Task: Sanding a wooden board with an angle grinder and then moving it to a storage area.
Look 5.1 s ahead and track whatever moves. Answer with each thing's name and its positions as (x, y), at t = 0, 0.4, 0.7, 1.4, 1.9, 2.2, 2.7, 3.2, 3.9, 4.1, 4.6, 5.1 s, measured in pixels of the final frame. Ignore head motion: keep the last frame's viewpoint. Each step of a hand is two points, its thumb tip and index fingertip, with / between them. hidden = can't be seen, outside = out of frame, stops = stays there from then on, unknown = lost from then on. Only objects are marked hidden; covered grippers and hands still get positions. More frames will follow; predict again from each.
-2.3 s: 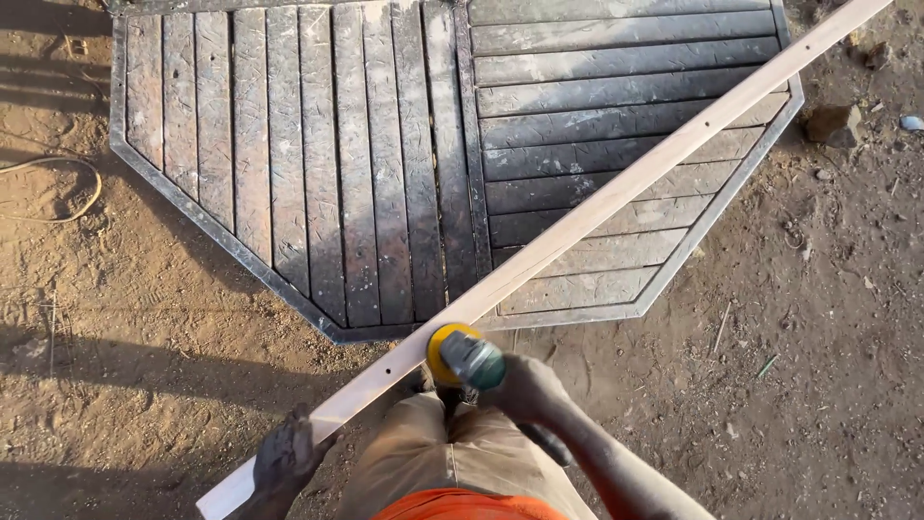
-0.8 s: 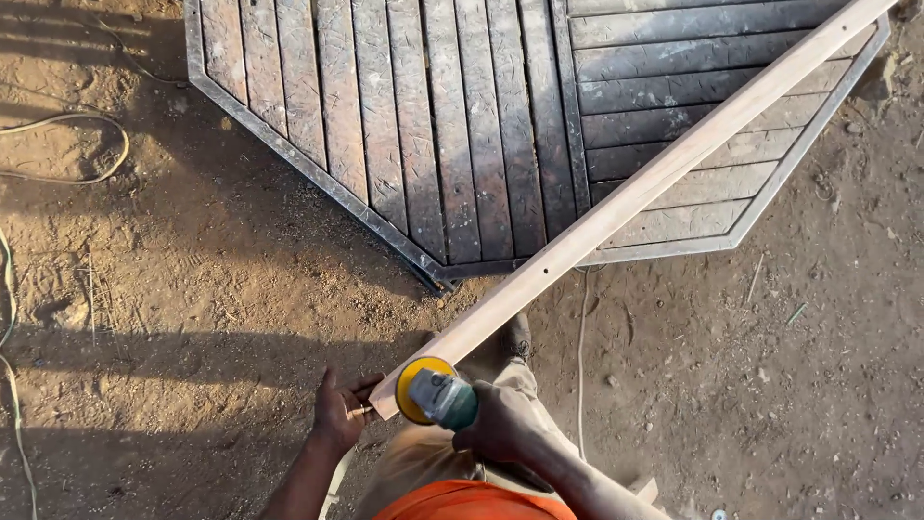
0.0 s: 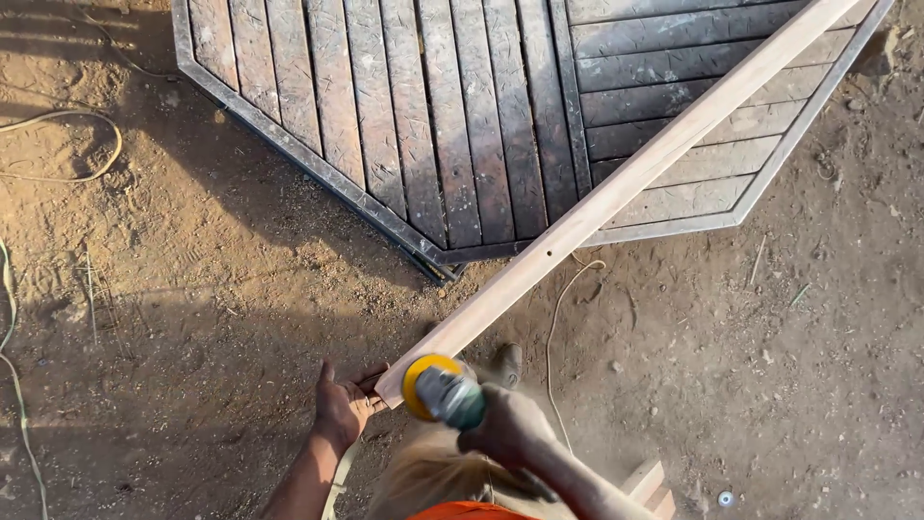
long pale wooden board with drilled holes: (661, 152) (665, 152) (651, 161) (643, 173) (642, 174) (637, 181) (641, 176) (657, 164) (660, 162) (658, 167) (653, 166) (660, 166)
green angle grinder with yellow sanding disc: (463, 404) (610, 280) (452, 419) (446, 412) (530, 352) (426, 451) (491, 401) (613, 291) (606, 287) (639, 265) (585, 299) (508, 403)
left hand: (321, 357)/(385, 364) (321, 361)/(387, 361) (314, 363)/(384, 363) (306, 369)/(383, 366) (306, 375)/(382, 369) (303, 381)/(381, 373) (296, 376)/(375, 369) (311, 373)/(377, 375) (358, 362)/(408, 370) (356, 366)/(380, 377) (337, 378)/(401, 358) (341, 379)/(399, 358)
right hand: (468, 433)/(474, 402) (585, 310)/(603, 306) (439, 464)/(464, 417) (425, 460)/(457, 412) (505, 396)/(540, 367) (437, 489)/(445, 448) (482, 436)/(506, 398) (592, 322)/(625, 306) (578, 311)/(616, 301) (613, 286)/(625, 290) (569, 331)/(591, 315) (516, 445)/(520, 407)

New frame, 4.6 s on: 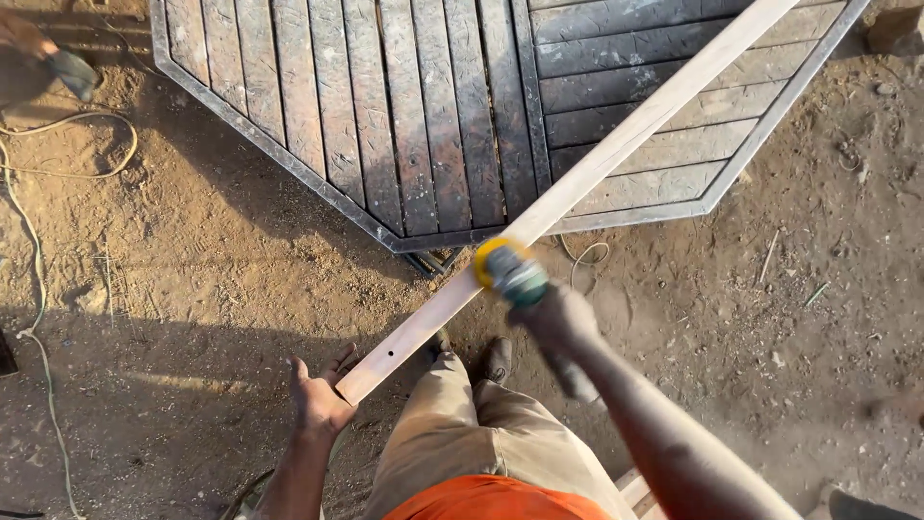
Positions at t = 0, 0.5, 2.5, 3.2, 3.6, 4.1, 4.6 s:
long pale wooden board with drilled holes: (606, 156) (614, 155) (616, 149) (647, 112) (626, 124) (628, 116) (608, 135)
green angle grinder with yellow sanding disc: (527, 289) (441, 389) (642, 158) (781, 151) (767, 134) (704, 105) outside
left hand: (286, 359)/(353, 344) (289, 359)/(352, 343) (229, 338)/(245, 345) (592, 208)/(559, 146) (556, 195)/(539, 154) (568, 184)/(537, 151) (563, 190)/(517, 160)
right hand: (508, 320)/(535, 306) (442, 430)/(457, 394) (639, 183)/(651, 154) (796, 174)/(789, 150) (776, 159)/(779, 134) (706, 131)/(719, 106) outside

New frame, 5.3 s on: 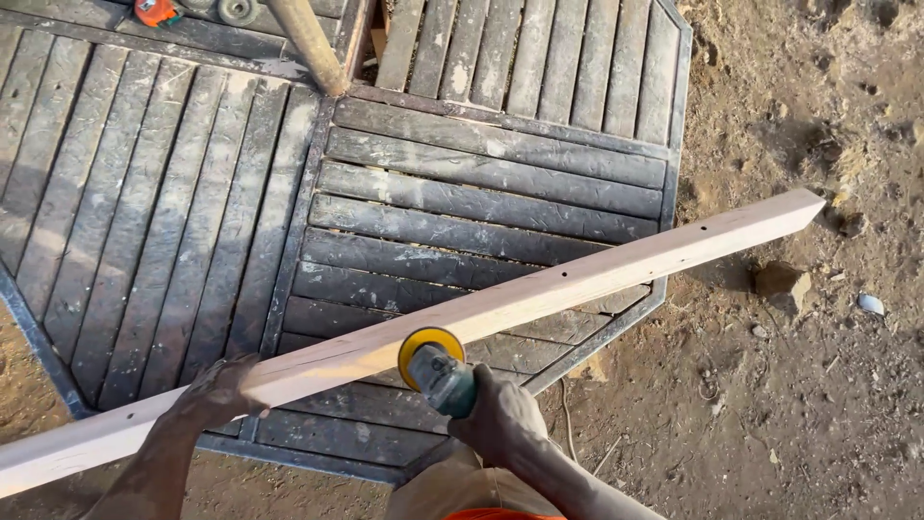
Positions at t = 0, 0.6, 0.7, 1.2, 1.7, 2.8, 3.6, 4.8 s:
long pale wooden board with drilled holes: (368, 351) (373, 349) (370, 353) (376, 371) (327, 392) (254, 416) (280, 387) (267, 378)
green angle grinder with yellow sanding disc: (455, 391) (681, 331) (700, 353) (711, 416) (696, 393) (700, 311) (716, 356) (565, 320)
left hand: (267, 412)/(257, 355) (276, 410)/(264, 353) (277, 412)/(263, 357) (441, 381)/(432, 305) (454, 368)/(445, 326) (377, 390)/(370, 363) (386, 375)/(375, 321) (382, 375)/(371, 317)
right hand: (458, 422)/(472, 392) (645, 352)/(685, 357) (662, 370)/(696, 373) (681, 434)/(697, 429) (669, 417)/(691, 402) (668, 340)/(697, 333) (679, 364)/(699, 364) (546, 354)/(579, 327)

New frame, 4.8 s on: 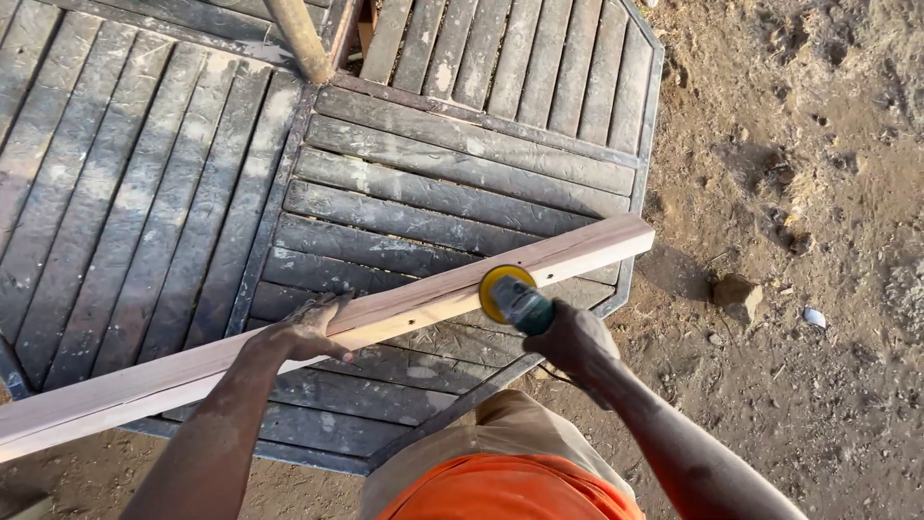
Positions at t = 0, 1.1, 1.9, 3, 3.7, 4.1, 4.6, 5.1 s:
long pale wooden board with drilled holes: (231, 364) (216, 346) (199, 352) (237, 335) (226, 348) stops
green angle grinder with yellow sanding disc: (533, 315) (657, 334) (440, 353) (726, 321) (537, 350) (671, 323) (700, 347) (589, 345)
left hand: (351, 365)/(342, 308) (338, 330)/(338, 287) (357, 343)/(350, 292) (353, 342)/(343, 293) (357, 353)/(344, 308) (354, 349)/(343, 303) (345, 353)/(334, 309) (343, 351)/(334, 308)
right hand: (513, 347)/(546, 323) (624, 345)/(642, 346) (428, 387)/(457, 351) (688, 331)/(715, 336) (520, 377)/(550, 351) (643, 350)/(675, 348) (667, 347)/(677, 346) (565, 370)/(574, 367)

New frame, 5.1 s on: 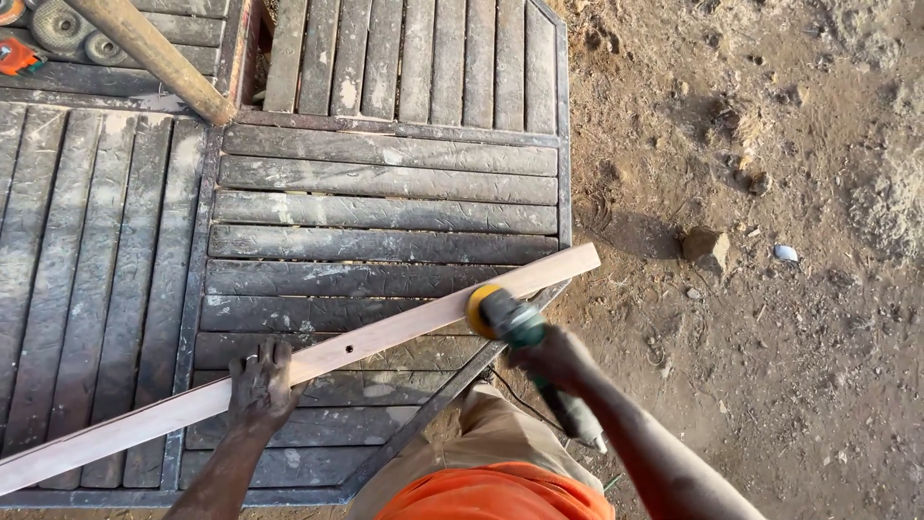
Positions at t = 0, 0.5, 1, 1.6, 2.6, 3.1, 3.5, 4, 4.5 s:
long pale wooden board with drilled holes: (173, 413) (181, 410) (179, 410) (174, 413) (152, 444) stops
green angle grinder with yellow sanding disc: (528, 335) (532, 336) (604, 295) (635, 362) (558, 326) (527, 348) (495, 378) (416, 416) (300, 463)
left hand: (304, 384)/(286, 344) (303, 384)/(282, 342) (305, 383)/(282, 340) (306, 383)/(287, 343) (509, 455)/(489, 428) (490, 467)/(470, 457) (486, 484)/(478, 449) (452, 473)/(446, 437) (348, 489)/(323, 464)
right hand: (507, 365)/(518, 359) (509, 366)/(516, 361) (574, 300)/(589, 307) (605, 364)/(614, 365) (552, 307)/(547, 305) (516, 333)/(512, 329) (482, 363)/(474, 365) (406, 453)/(395, 403) (301, 461)/(304, 429)

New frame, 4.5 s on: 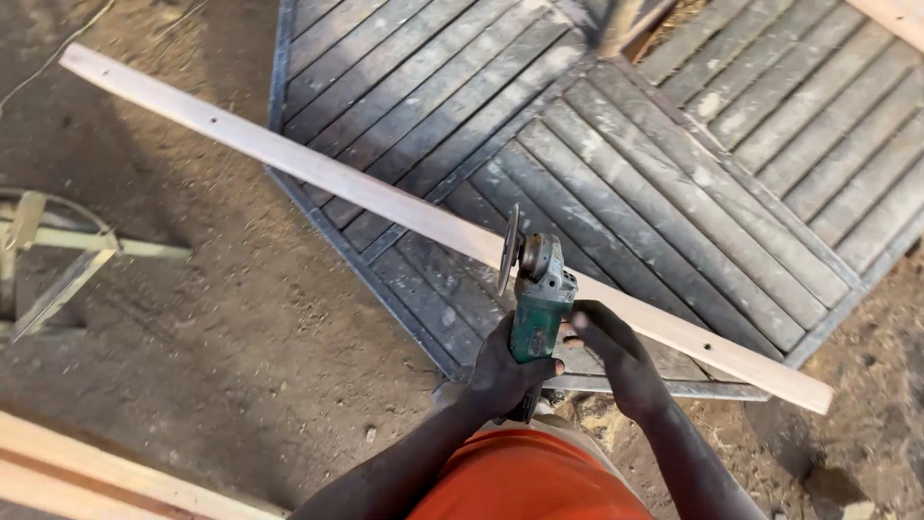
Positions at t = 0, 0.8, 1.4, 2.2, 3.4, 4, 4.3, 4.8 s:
long pale wooden board with drilled holes: (433, 222) (428, 222) (427, 217) (424, 190) (476, 216) (468, 218) (466, 215) (487, 192)
green angle grinder with yellow sanding disc: (537, 318) (402, 299) (404, 290) (421, 274) (433, 275) stops
left hand: (569, 366)/(541, 334) (440, 310)/(424, 308) (447, 299)/(431, 311) (453, 292)/(412, 296) (461, 290)/(414, 289) stops
right hand: (570, 316)/(563, 299) (476, 262)/(500, 239) (426, 249)/(447, 215) (480, 221)/(504, 216) (541, 283)/(564, 257) (528, 287)/(552, 258) (509, 270)/(542, 252) (568, 258)/(597, 253)

